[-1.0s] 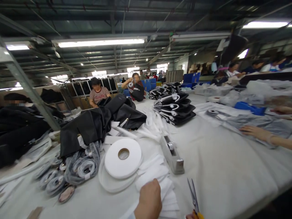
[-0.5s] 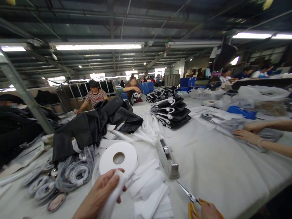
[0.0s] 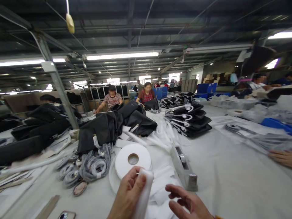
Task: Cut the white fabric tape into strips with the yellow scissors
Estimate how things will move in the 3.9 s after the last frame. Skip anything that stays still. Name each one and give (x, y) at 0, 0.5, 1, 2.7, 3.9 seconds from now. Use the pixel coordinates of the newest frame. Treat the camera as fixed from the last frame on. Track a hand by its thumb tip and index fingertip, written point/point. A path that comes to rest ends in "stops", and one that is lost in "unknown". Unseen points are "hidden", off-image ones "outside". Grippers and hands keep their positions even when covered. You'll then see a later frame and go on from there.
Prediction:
folded length of white fabric tape: (143, 195) (151, 197) outside outside outside
left hand: (144, 173)/(146, 177) (152, 182)/(155, 173) outside outside outside

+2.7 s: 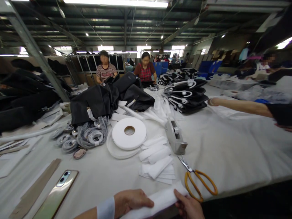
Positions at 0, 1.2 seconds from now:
folded length of white fabric tape: (159, 202) (159, 179)
left hand: (155, 204)/(150, 212) (156, 183)/(156, 186)
right hand: (174, 187)/(176, 196) (172, 165)/(173, 169)

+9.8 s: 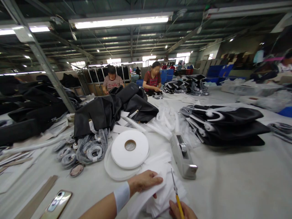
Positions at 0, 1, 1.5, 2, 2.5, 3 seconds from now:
folded length of white fabric tape: (147, 195) (104, 184) (120, 197) (137, 196) (143, 201) (141, 201)
left hand: (165, 178)/(159, 185) (102, 149)/(113, 152) (120, 172)/(129, 171) (136, 180)/(144, 177) (137, 204)/(149, 203) (138, 189)/(147, 201)

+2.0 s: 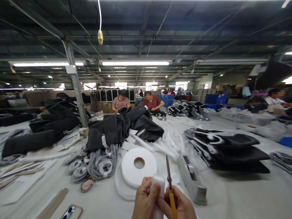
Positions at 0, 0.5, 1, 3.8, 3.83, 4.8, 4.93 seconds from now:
yellow-handled scissors: hidden (177, 190) (174, 193) outside outside outside outside
folded length of white fabric tape: (158, 196) (161, 207) (158, 209) outside outside outside outside
left hand: (158, 181)/(162, 183) (158, 205)/(166, 212) (155, 197)/(163, 213) unknown

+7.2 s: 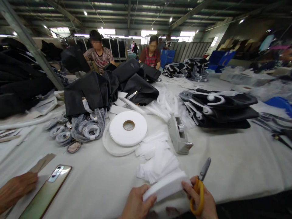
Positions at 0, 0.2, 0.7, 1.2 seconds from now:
yellow-handled scissors: (200, 182) (196, 182) (168, 181) (160, 175)
folded length of white fabric tape: (165, 187) (163, 193) (139, 195) (132, 194)
left hand: (153, 196)/(154, 198) (152, 201)/(151, 203) (126, 203)/(124, 207) (121, 201)/(120, 205)
right hand: (183, 180)/(191, 183) (181, 182)/(189, 185) (154, 182)/(161, 183) (150, 178)/(157, 178)

